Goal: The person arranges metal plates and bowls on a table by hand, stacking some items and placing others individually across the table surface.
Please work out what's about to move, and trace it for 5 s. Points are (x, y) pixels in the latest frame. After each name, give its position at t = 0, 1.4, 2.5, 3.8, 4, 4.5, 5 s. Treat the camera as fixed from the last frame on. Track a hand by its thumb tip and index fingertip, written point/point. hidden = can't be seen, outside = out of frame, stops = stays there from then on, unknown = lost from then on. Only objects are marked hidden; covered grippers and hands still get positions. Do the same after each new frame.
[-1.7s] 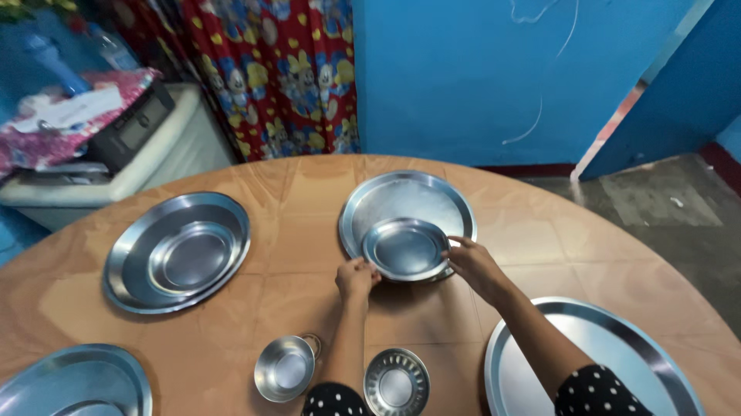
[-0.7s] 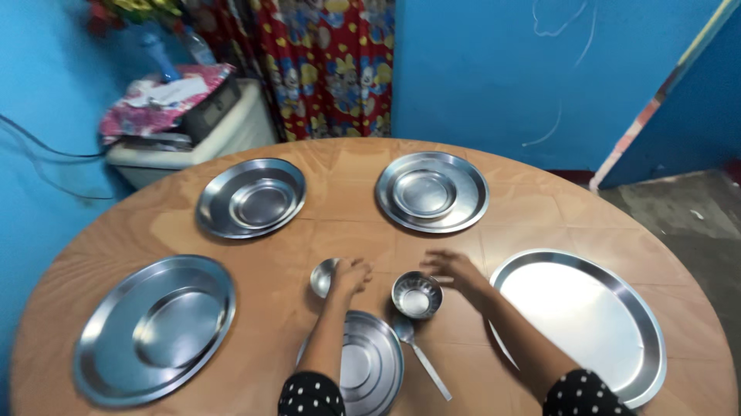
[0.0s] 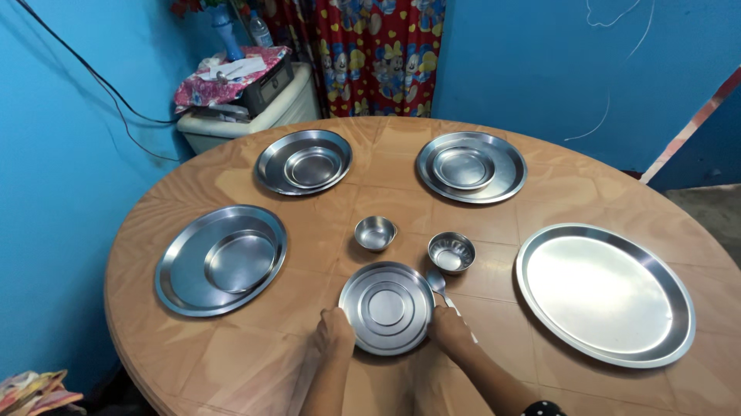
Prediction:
steel plate with concentric rings: (387, 307) (562, 293) (561, 280) stops
steel spoon: (447, 300) (447, 300) (447, 300) (476, 265) (469, 267) (466, 262) (468, 271)
left hand: (339, 321)/(338, 317) (507, 284)/(507, 279) (434, 272)/(432, 265) (414, 260)/(414, 254) (410, 264)/(409, 258) (402, 256)/(403, 250) (406, 243)/(406, 238)
right hand: (432, 323)/(437, 321) (617, 325)/(617, 316) (492, 303)/(491, 298) (500, 271)/(503, 274) (486, 275)/(488, 276) (480, 254)/(483, 253) (482, 265)/(481, 261)

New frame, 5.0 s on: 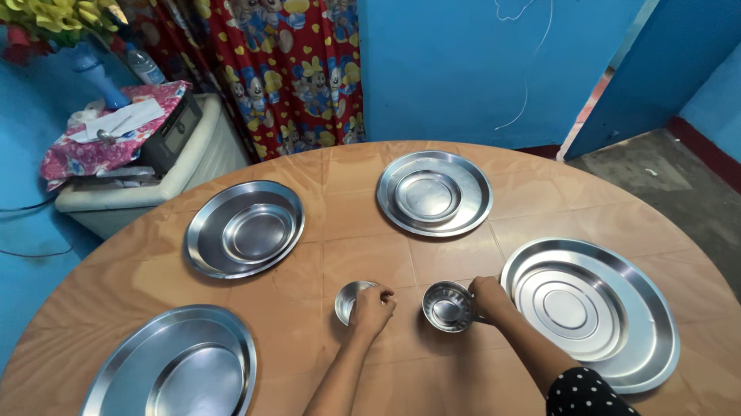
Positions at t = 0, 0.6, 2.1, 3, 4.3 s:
fluted steel bowl: (448, 306) (539, 302) (561, 328) stops
plain small steel bowl: (353, 302) (353, 302) (368, 308) (315, 287) (269, 237)
steel spoon: (467, 315) (569, 330) (580, 355) stops
left hand: (393, 302)/(390, 295) (425, 311)/(424, 304) (331, 361)/(330, 353) (305, 298)/(304, 299) (244, 308)/(241, 304)
right hand: (476, 300)/(473, 296) (566, 313)/(572, 310) (387, 321)/(389, 317) (349, 289)/(348, 278) (320, 323)/(322, 317)

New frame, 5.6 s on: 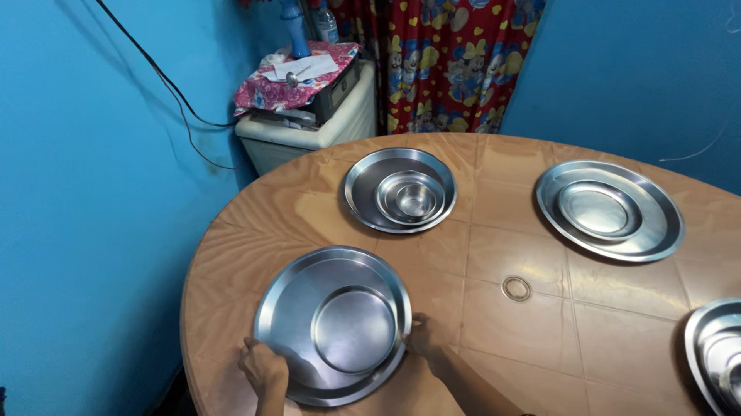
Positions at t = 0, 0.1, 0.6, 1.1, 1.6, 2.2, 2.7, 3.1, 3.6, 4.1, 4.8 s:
deep steel plate with small plate: (399, 190) (399, 190) (399, 190) (399, 190) (399, 190) (399, 190) (399, 190) (392, 195) (425, 203) stops
wide steel platter with flat plate: (332, 325) (348, 331) (405, 347) (423, 362) (424, 343) stops
plain small steel bowl: (415, 201) (415, 201) (415, 201) (415, 201) (415, 201) (415, 201) (415, 201) (408, 208) (442, 220) (446, 213) (446, 213)
left hand: (274, 356)/(254, 343) (282, 360)/(269, 349) (337, 371)/(326, 357) (353, 384)/(341, 370) (388, 376)/(375, 356) (395, 305)/(378, 285) (364, 239)/(348, 233) (358, 236)/(340, 224) (388, 246)/(373, 225) (389, 299)/(386, 294) (451, 312)/(448, 289)
right hand: (406, 333)/(404, 322) (422, 340)/(422, 331) (484, 372)/(485, 359) (503, 398)/(505, 383) (544, 368)/(544, 351) (542, 318)/(542, 308) (461, 242)/(462, 233) (436, 227)/(435, 228) (473, 244)/(473, 247) (488, 310)/(490, 323) (637, 349)/(633, 346)

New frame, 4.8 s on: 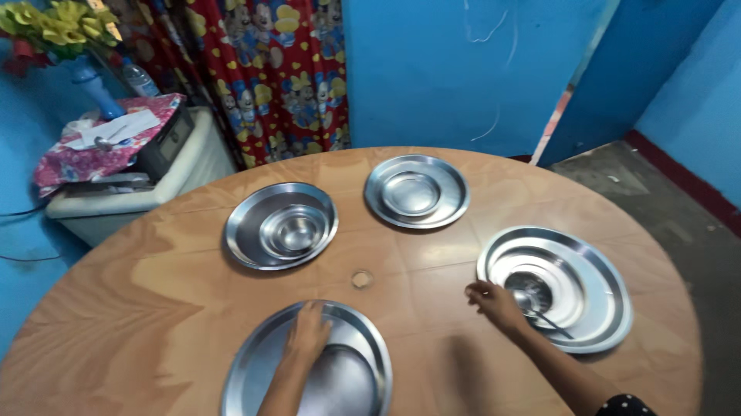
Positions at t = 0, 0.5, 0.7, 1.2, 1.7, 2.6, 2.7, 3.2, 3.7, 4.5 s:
wide steel platter with flat plate: (308, 376) (308, 376) (308, 376) (308, 376) (308, 376) (308, 376) (308, 376) (298, 386) (272, 386) (284, 366)
large shiny steel platter: (553, 289) (553, 289) (527, 291) (535, 302) (529, 301) (466, 340) (468, 337) (473, 340) (480, 341) (479, 312)
steel plate with concentric rings: (535, 289) (535, 289) (522, 289) (522, 298) (516, 298) (452, 342) (453, 340) (458, 344) (464, 345) (474, 338)
fluted steel bowl: (527, 294) (527, 294) (514, 299) (514, 305) (505, 309) (443, 361) (443, 359) (448, 362) (455, 364) (471, 352)
steel spoon: (543, 317) (543, 317) (542, 326) (535, 331) (524, 340) (461, 394) (463, 391) (464, 394) (472, 394) hidden
left hand: (329, 323)/(322, 303) (476, 298)/(470, 283) (485, 301)/(478, 295) (486, 316)/(466, 298) (475, 323)/(459, 314) (411, 382)/(404, 381) (411, 381)/(404, 379) (370, 378)/(367, 375) (339, 385)/(340, 382) (398, 268)/(388, 258)
right hand: (468, 296)/(468, 294) (592, 298)/(591, 297) (613, 304)/(613, 300) (612, 326)/(620, 313) (610, 328)/(607, 319) (538, 356)/(543, 349) (538, 355)/(544, 351) (539, 341)/(543, 338) (544, 338)/(548, 330) (476, 232)/(480, 228)

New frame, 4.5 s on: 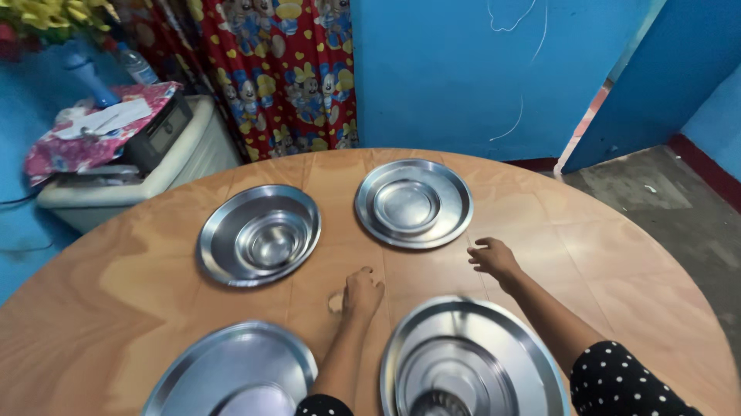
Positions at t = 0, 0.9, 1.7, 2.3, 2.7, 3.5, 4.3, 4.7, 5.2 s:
deep steel plate with small plate: (259, 235) (259, 235) (259, 235) (274, 238) (245, 236) (228, 222) stops
wide steel platter with flat plate: (232, 381) (232, 381) (232, 381) (232, 381) (232, 381) (232, 381) (201, 414) outside (145, 386)
plain small steel bowl: (276, 244) (276, 244) (276, 244) (294, 251) (264, 249) (244, 231) stops
left hand: (379, 285)/(370, 272) (358, 261)/(338, 248) (264, 283)/(250, 278) (249, 279)/(244, 279) (221, 281)/(215, 276) (199, 347)/(197, 357) outside outside (254, 365)/(241, 366)
right hand: (470, 250)/(478, 244) (437, 248)/(441, 244) (372, 249)/(377, 245) (337, 251)/(343, 257) (315, 253)/(317, 254) (337, 305)/(336, 293) (278, 339)/(272, 349) (270, 351)/(268, 340) (409, 321)/(411, 309)

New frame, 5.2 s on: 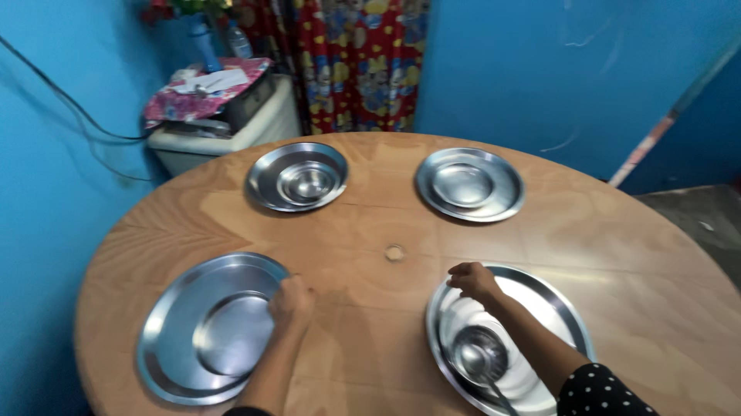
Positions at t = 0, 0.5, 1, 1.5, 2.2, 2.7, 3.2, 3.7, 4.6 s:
small steel plate: (461, 185) (461, 185) (461, 185) (461, 185) (461, 185) (461, 185) (461, 185) (477, 194) (496, 197)
large shallow steel plate: (469, 184) (469, 184) (469, 184) (469, 184) (469, 184) (469, 184) (469, 190) (481, 200) (505, 193)
large shiny steel platter: (511, 343) (498, 329) (458, 342) (443, 348) (471, 339) stops
steel plate with concentric rings: (486, 344) (488, 330) (451, 346) (437, 354) (469, 344) stops
fluted steel bowl: (478, 354) (462, 337) (425, 356) (413, 367) (447, 360) stops
steel spoon: (492, 387) (481, 373) (443, 393) (431, 407) (465, 408) hidden hidden hidden hidden
left hand: (314, 288)/(302, 288) (432, 336)/(424, 328) (394, 368)/(383, 348) (382, 383)/(373, 364) (416, 343)/(393, 325) (439, 247)/(414, 225) (436, 218)/(420, 210) (448, 235)/(426, 221) (407, 230)/(387, 214)
right hand: (450, 281)/(451, 273) (573, 343)/(585, 317) (536, 361)/(534, 357) (522, 358)/(525, 357) (546, 326)/(551, 311) (533, 246)/(541, 242) (508, 216)/(514, 218) (527, 232)/(528, 234) (493, 224)/(502, 210)

